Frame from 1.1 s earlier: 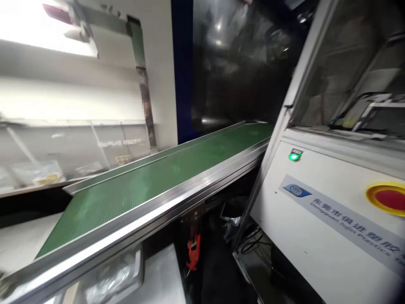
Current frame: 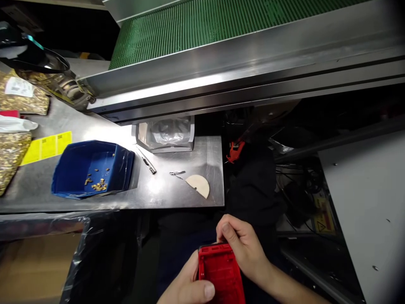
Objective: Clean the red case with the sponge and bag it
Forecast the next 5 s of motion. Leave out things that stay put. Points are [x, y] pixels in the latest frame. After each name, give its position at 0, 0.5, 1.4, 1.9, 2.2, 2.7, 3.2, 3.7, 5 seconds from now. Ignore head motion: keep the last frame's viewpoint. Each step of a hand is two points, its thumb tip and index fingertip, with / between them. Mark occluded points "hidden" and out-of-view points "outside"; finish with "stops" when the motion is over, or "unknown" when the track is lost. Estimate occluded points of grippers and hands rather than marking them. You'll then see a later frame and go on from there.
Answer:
red and black plastic case: [220, 274] [221, 273] [214, 277] [204, 294] [204, 288] [216, 289] [219, 287] [220, 287] [194, 287]
metal nail clipper: [177, 174] [177, 174] [177, 174] [177, 167] [185, 188] [201, 256] [204, 255] [207, 255] [172, 185]
left hand: [212, 290]/[223, 259] [210, 283]/[222, 254] [195, 289]/[210, 228] outside/[201, 242] [187, 294]/[201, 236] [209, 287]/[210, 236] [214, 288]/[216, 236] [211, 286]/[218, 235] [177, 291]/[194, 241]
right hand: [221, 225]/[219, 242] [222, 222]/[216, 237] [212, 191]/[207, 189] [179, 171]/[178, 167] [187, 193]/[185, 187] [212, 260]/[201, 255] [216, 259]/[206, 253] [221, 260]/[207, 256] [201, 201]/[198, 198]

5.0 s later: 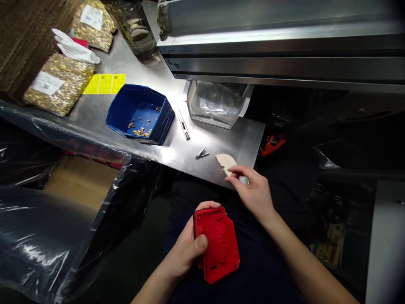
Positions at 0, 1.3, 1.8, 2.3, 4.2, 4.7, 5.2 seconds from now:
red and black plastic case: [216, 244] [238, 214] [234, 218] [234, 222] [242, 213] [200, 242] [200, 263]
left hand: [206, 240]/[217, 208] [237, 217]/[229, 184] [238, 215]/[243, 209] [231, 204]/[238, 202] [236, 249]/[234, 188] [195, 205]/[205, 207] [185, 222]/[202, 212]
right hand: [230, 175]/[228, 172] [244, 244]/[233, 230] [230, 245]/[228, 239] [231, 239]/[229, 238] [257, 195]/[247, 201] [223, 212]/[221, 226] [225, 177]/[228, 173]

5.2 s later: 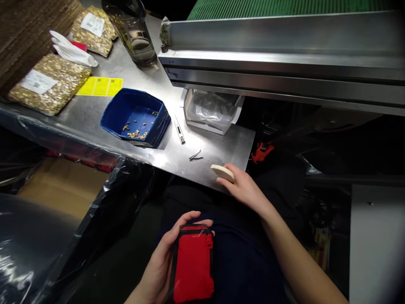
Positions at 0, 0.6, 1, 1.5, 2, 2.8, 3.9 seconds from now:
red and black plastic case: [193, 264] [197, 259] [199, 260] [200, 256] [199, 260] [201, 266] [198, 258]
beige half-round sponge: [223, 172] [214, 255] [222, 263] [209, 256] [210, 267] [217, 276] [211, 256]
left hand: [179, 223]/[196, 214] [194, 218]/[204, 226] [197, 215]/[207, 224] [199, 214]/[208, 224] [196, 216]/[204, 225] [197, 222]/[206, 227] [195, 217]/[205, 225]
right hand: [219, 179]/[222, 176] [219, 273]/[221, 269] [221, 271]/[228, 268] [219, 270]/[225, 262] [219, 275]/[228, 270] [225, 279]/[224, 278] [218, 265]/[220, 265]

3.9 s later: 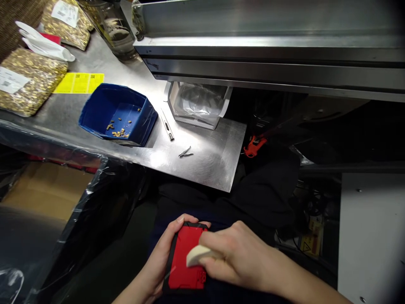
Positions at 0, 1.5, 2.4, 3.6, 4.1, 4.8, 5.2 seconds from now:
red and black plastic case: [187, 258] [181, 247] [162, 224] [161, 230] [176, 227] [173, 204] [199, 178]
beige half-round sponge: [199, 255] [197, 229] [213, 160] stops
orange air blow gun: [254, 147] [254, 147] [250, 150] [205, 243] [217, 213] [253, 156] [251, 147]
left hand: [184, 216]/[195, 223] [179, 206]/[190, 213] [147, 199]/[170, 194] [167, 251]/[160, 198] [183, 248]/[176, 196] [156, 186]/[177, 182] [198, 164]/[195, 162]
right hand: [206, 263]/[209, 263] [199, 235]/[203, 234] [258, 150]/[248, 145] [195, 261]/[217, 245] [213, 233]/[230, 224] [260, 153]/[250, 151] [260, 150]/[252, 142]

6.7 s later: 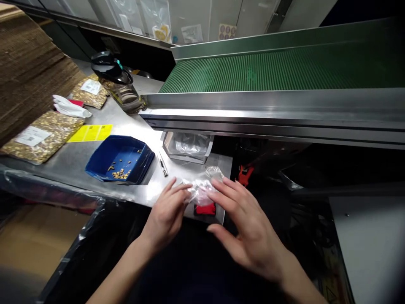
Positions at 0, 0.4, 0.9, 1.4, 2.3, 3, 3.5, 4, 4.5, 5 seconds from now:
red and black plastic case: [205, 207] [205, 207] [205, 207] [205, 207] [205, 207] [210, 261] [216, 239] [215, 226] [208, 243] [205, 249]
small clear plastic bag: [198, 189] [192, 228] [202, 245] [194, 235] [196, 253] [203, 235] [206, 219] [210, 216] [205, 226] [205, 236]
left hand: [185, 203]/[195, 201] [178, 210]/[182, 211] [199, 234]/[202, 240] [199, 239]/[192, 230] [189, 266]/[179, 285] [194, 239]/[187, 258] [201, 238]/[207, 234] [213, 236]/[208, 238] [206, 237]/[196, 235] [190, 256]/[189, 251]
right hand: [215, 226]/[208, 198] [188, 242]/[195, 237] [196, 242]/[202, 243] [199, 241]/[205, 250] [203, 214]/[201, 220] [224, 283]/[221, 284] [218, 255]/[215, 250] [214, 242]/[217, 243] [212, 229]/[218, 223] [225, 242]/[223, 242]

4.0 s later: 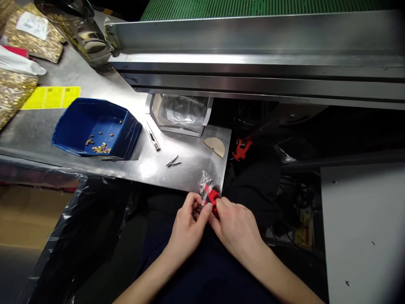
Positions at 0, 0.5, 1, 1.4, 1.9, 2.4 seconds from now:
red and black plastic case: [212, 198] [205, 213] [203, 219] [193, 217] [183, 229] [181, 224]
small clear plastic bag: [206, 188] [201, 198] [202, 207] [190, 211] [184, 230] [183, 227]
left hand: [211, 207]/[206, 209] [203, 208]/[192, 207] [187, 227]/[186, 222] [172, 228]/[168, 217] [164, 226]/[159, 213] [184, 239]/[175, 235]
right hand: [211, 212]/[214, 212] [208, 201]/[214, 195] [222, 211]/[220, 211] [214, 212]/[210, 211] [204, 217]/[200, 222] [187, 261]/[180, 254]

